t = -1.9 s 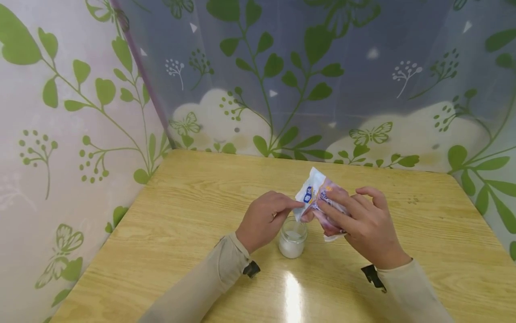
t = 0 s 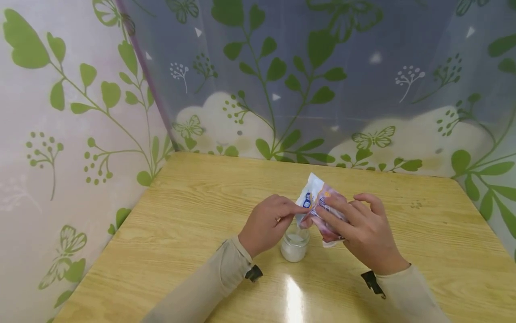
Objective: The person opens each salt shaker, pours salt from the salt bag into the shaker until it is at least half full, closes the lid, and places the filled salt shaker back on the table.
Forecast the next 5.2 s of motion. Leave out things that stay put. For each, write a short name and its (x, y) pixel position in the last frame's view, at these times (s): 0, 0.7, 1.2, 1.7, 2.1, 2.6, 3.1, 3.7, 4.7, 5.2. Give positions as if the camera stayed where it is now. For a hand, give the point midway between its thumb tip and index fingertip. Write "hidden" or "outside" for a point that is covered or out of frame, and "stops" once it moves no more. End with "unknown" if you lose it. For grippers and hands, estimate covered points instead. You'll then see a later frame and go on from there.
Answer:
left hand: (299, 208) (299, 209) (304, 213) (304, 217) (304, 215) (304, 215) (302, 213) (301, 211) (295, 203) (296, 204)

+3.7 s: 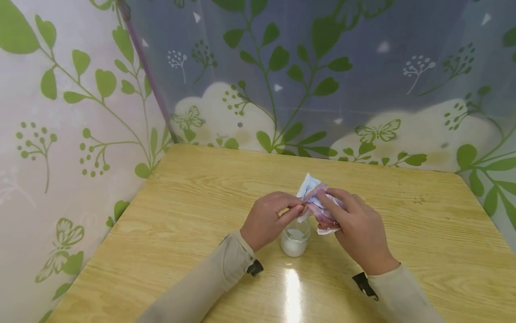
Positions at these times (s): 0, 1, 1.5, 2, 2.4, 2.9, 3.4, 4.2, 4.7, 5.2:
white and pink salt bag: (321, 205) (323, 200) (323, 200) (324, 201) (322, 203) (323, 203) (324, 205) (361, 210) (495, 242) hidden
right hand: (316, 204) (320, 204) (320, 206) (321, 206) (318, 208) (320, 206) (326, 200) (365, 198) (491, 233) unknown

